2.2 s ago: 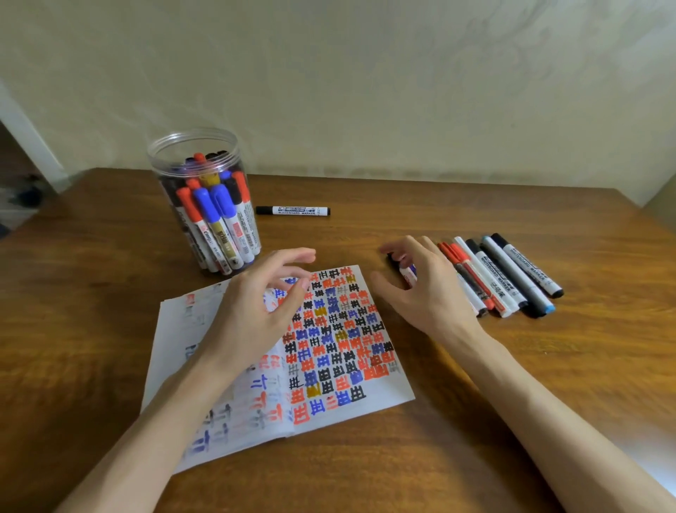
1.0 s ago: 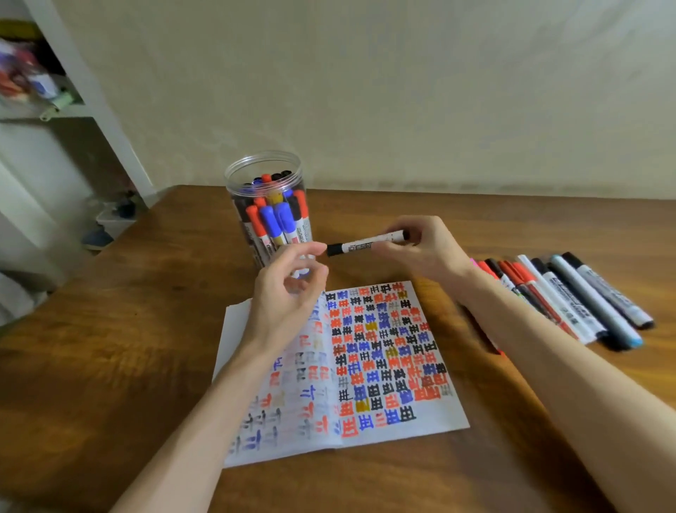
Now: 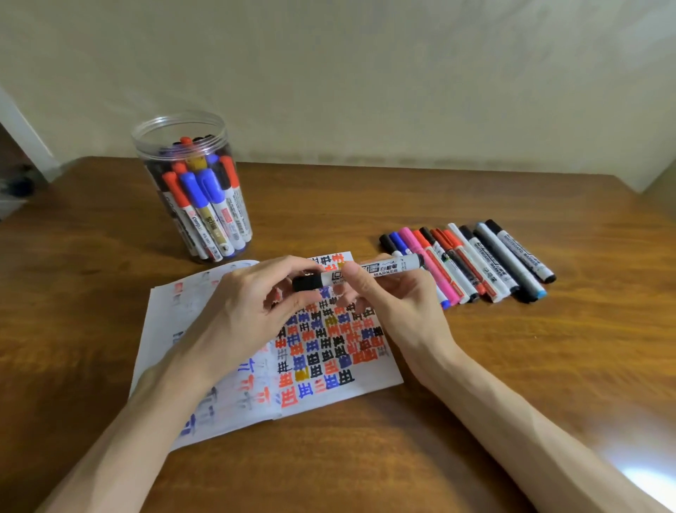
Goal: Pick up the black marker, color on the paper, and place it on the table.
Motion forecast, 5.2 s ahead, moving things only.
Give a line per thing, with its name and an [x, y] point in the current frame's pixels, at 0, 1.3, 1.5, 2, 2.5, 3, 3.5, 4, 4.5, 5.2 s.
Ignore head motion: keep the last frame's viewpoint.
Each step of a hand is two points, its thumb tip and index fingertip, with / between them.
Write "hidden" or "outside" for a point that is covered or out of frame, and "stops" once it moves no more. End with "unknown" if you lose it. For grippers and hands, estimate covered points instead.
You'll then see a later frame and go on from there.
black marker with white barrel: [362, 272] [437, 256] [401, 292] [406, 329] [410, 325] [409, 327] [408, 327] [403, 333] [404, 332] [418, 313]
black marker cap: [307, 282] [285, 266] [289, 266] [297, 281] [295, 280] [295, 280] [294, 280] [293, 279] [293, 279] [301, 286]
left hand: [318, 296]/[324, 265] [283, 265]/[286, 294] [292, 267]/[298, 286] [308, 284]/[316, 282] [306, 284]/[313, 282] [306, 285]/[311, 281] [305, 285]/[310, 278] [304, 284]/[309, 278] [304, 284]/[309, 278] [309, 295]/[317, 277]
right hand: [347, 264]/[344, 299] [420, 251]/[412, 265] [386, 289]/[379, 307] [371, 337]/[377, 349] [375, 335]/[383, 347] [373, 339]/[385, 350] [373, 336]/[383, 347] [367, 342]/[378, 351] [371, 342]/[383, 352] [389, 312]/[390, 317]

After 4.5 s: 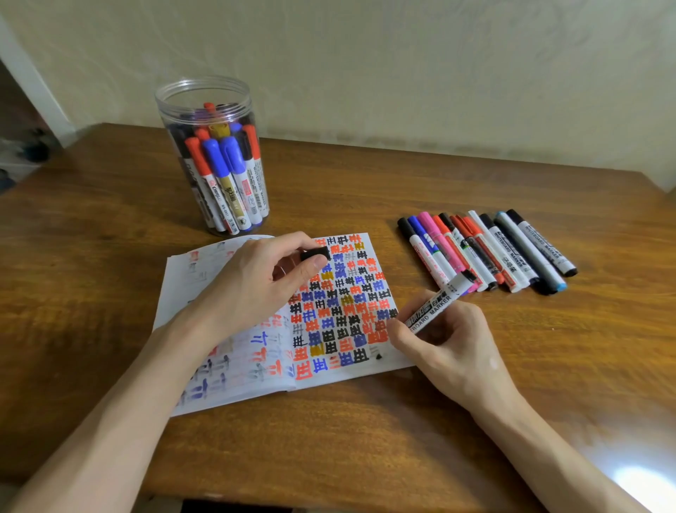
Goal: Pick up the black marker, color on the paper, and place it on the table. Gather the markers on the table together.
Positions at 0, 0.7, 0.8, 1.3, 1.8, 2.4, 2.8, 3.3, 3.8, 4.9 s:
black marker with white barrel: [428, 312] [443, 294] [444, 283] [407, 214] [383, 238] [361, 258] [361, 262] [364, 262] [401, 247] [417, 247]
black marker cap: [315, 254] [323, 261] [328, 269] [319, 250] [323, 253] [315, 250] [316, 252] [333, 244] [388, 227] [405, 227]
left hand: [324, 260]/[328, 255] [328, 272]/[336, 255] [334, 282]/[346, 260] [321, 261]/[324, 244] [326, 265]/[329, 246] [316, 256]/[325, 242] [313, 254]/[327, 234] [328, 253]/[333, 210] [332, 266]/[335, 229] [389, 324]/[389, 257]
right hand: [389, 322]/[400, 333] [409, 294]/[409, 299] [410, 285]/[412, 285] [374, 221]/[376, 224] [368, 239]/[363, 243] [370, 267]/[364, 256] [366, 267]/[361, 257] [364, 264]/[368, 257] [398, 249]/[407, 242] [413, 246]/[413, 226]

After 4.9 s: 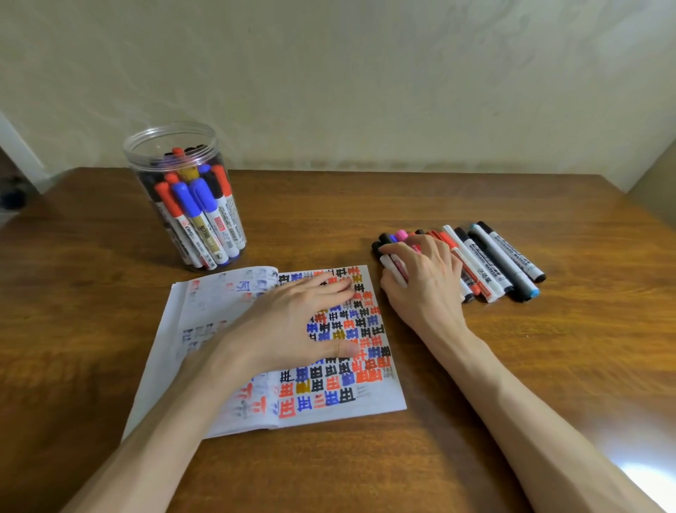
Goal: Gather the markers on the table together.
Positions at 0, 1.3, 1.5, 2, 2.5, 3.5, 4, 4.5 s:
black marker with white barrel: [391, 267] [391, 265] [380, 250] [324, 217] [293, 213] [287, 219] stops
black marker cap: [377, 249] [379, 244] [374, 232] [322, 202] [293, 198] [288, 199] stops
bunch of assorted markers: [461, 263] [449, 265] [431, 251] [362, 214] [329, 210] [329, 219] stops
left hand: [367, 346]/[363, 279] [430, 322]/[415, 248] [425, 297]/[402, 226] [349, 247]/[338, 197] [324, 243]/[305, 193] [295, 270]/[286, 222] [293, 275]/[287, 237] [306, 279]/[313, 241]
right hand: [387, 266]/[386, 246] [424, 249]/[476, 228] [410, 240]/[453, 225] [353, 211]/[384, 199] [313, 211]/[341, 195] [343, 255]/[348, 253] [329, 306]/[327, 277] [349, 336]/[341, 292]

